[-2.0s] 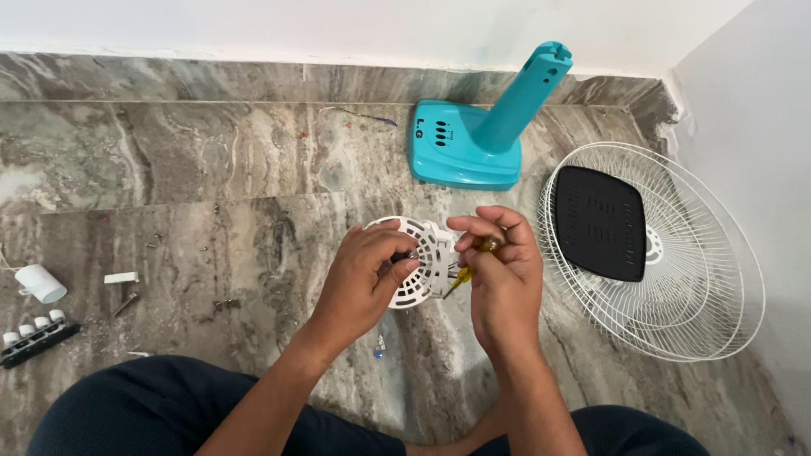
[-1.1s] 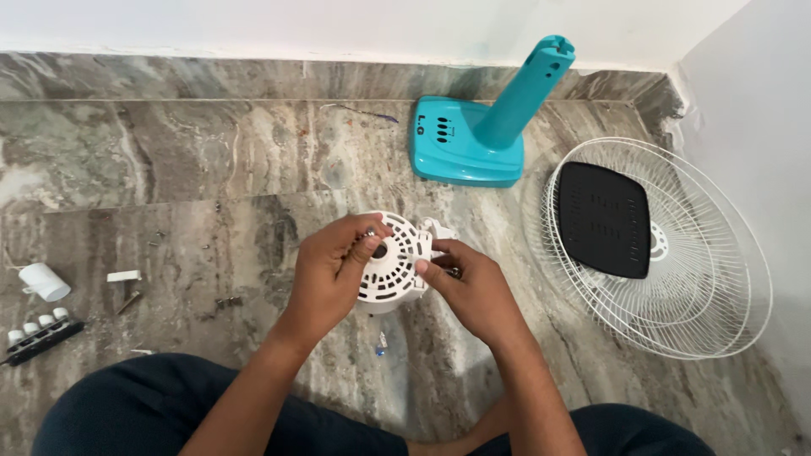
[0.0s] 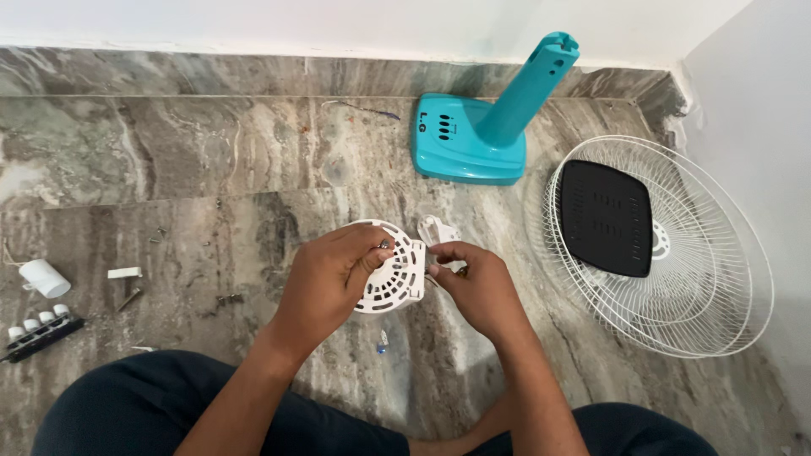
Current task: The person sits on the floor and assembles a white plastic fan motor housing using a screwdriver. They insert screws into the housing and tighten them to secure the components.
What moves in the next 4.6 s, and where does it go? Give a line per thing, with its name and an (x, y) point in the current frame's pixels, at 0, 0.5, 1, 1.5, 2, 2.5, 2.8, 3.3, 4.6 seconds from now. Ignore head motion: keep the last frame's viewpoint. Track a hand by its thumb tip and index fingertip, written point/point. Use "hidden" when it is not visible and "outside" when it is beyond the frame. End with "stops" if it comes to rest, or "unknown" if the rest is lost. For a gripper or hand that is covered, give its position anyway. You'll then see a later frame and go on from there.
yellow-handled screwdriver: (461, 271) (465, 269) (488, 254) (398, 313) (372, 334) (346, 353) (331, 365) hidden hidden
white plastic fan motor housing: (387, 270) (383, 271) (386, 273) (365, 273) (365, 273) (365, 273) (365, 273) (390, 273) (383, 278)
small metal screw: hidden hidden hidden hidden hidden hidden (292, 373) (467, 268) hidden
left hand: (387, 250)/(391, 238) (382, 247)/(384, 237) (393, 265)/(390, 249) (269, 253)/(268, 238) (223, 249)/(211, 248) (233, 239)/(223, 230) (290, 231)/(288, 210) (390, 265)/(393, 254) (383, 261)/(379, 255)
right hand: (431, 270)/(433, 255) (434, 261)/(436, 250) (454, 239)/(453, 227) (346, 308)/(352, 285) (262, 302)/(253, 285) (243, 305)/(246, 297) (310, 386)/(297, 370) (466, 275)/(473, 272) (413, 274)/(426, 267)

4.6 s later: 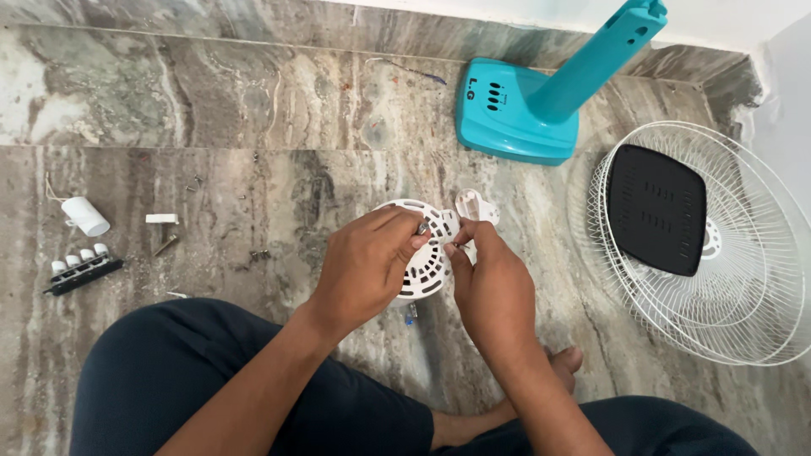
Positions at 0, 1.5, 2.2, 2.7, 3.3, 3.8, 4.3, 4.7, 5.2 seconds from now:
yellow-handled screwdriver: hidden hidden hidden hidden hidden (516, 269) (466, 262) (445, 266) (438, 267)
right hand: (450, 250)/(464, 244) (416, 272)/(419, 262) (419, 278)/(418, 270) (413, 286)/(415, 282) (419, 287)/(414, 274) (516, 258)/(512, 209) (469, 260)/(480, 250) (450, 269)/(460, 259) (443, 272)/(450, 267)

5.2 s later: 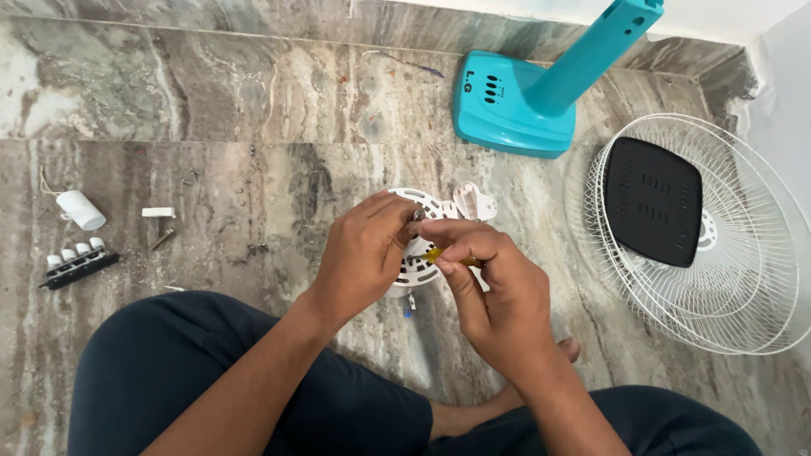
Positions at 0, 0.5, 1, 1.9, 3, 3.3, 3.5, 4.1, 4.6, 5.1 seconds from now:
yellow-handled screwdriver: (436, 255) (430, 258) (425, 255) (435, 245) (443, 250) (439, 246) (428, 251) (446, 239) (447, 237) (454, 240)
right hand: (441, 259)/(448, 254) (436, 270)/(425, 231) (432, 257)/(434, 231) (435, 254)/(457, 233) (432, 261)/(465, 247) (443, 255)/(439, 219) (431, 257)/(427, 227) (454, 256)/(457, 210) (457, 238)/(459, 196) (430, 239)/(469, 226)

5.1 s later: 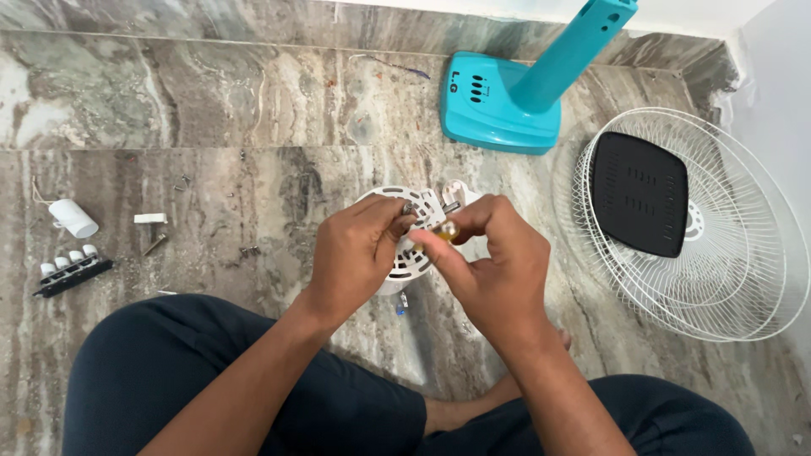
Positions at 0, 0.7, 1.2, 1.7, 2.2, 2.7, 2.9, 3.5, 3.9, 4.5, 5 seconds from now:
right hand: (415, 234)/(452, 220) (415, 236)/(426, 194) (415, 236)/(435, 208) (420, 240)/(417, 206) (428, 250)/(424, 195) (414, 231)/(436, 188) (426, 244)/(416, 209) (417, 244)/(417, 188) (412, 249)/(423, 225) (418, 239)/(416, 211) (418, 247)/(413, 204)

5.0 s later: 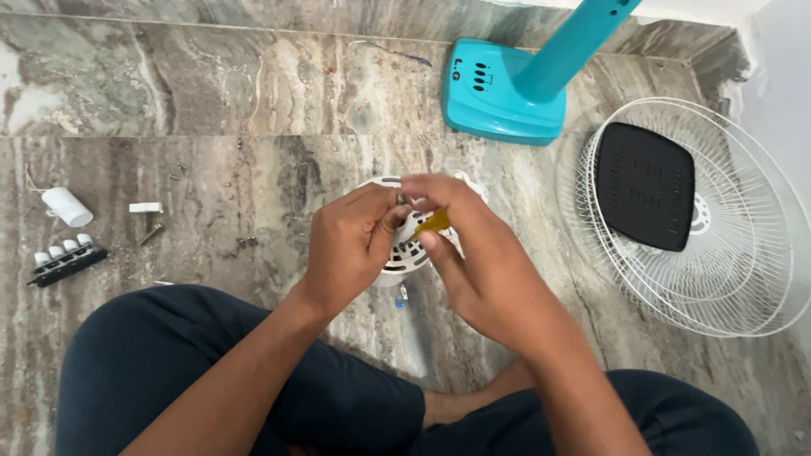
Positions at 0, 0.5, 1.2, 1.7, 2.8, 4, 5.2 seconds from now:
yellow-handled screwdriver: (433, 223) (447, 214) (439, 220) (429, 226) stops
right hand: (419, 239)/(414, 194) (417, 223)/(439, 204) (419, 234)/(436, 213) (424, 238)/(416, 202) (414, 237)/(419, 182) (412, 224)/(449, 203) (418, 240)/(419, 179)

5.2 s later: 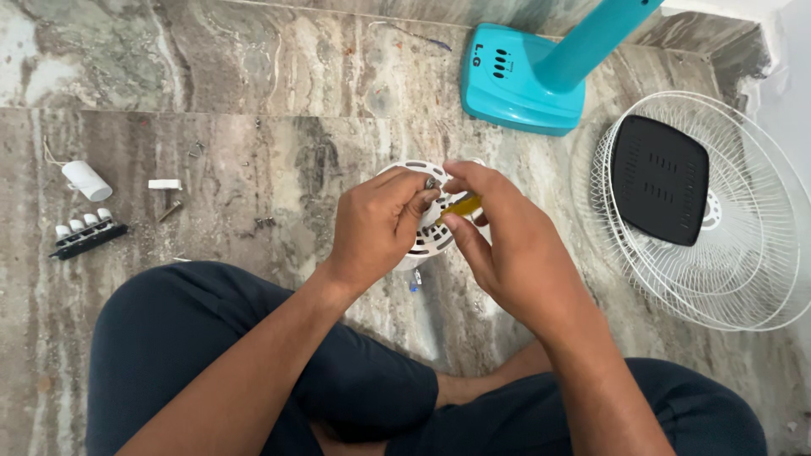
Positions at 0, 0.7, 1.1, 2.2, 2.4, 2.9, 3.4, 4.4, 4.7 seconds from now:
right hand: (445, 224)/(451, 164) (443, 216)/(448, 187) (434, 215)/(446, 183) (447, 212)/(447, 199) (442, 215)/(442, 196) (449, 224)/(442, 182) (458, 221)/(453, 207) (447, 226)/(433, 191) (451, 220)/(451, 201)

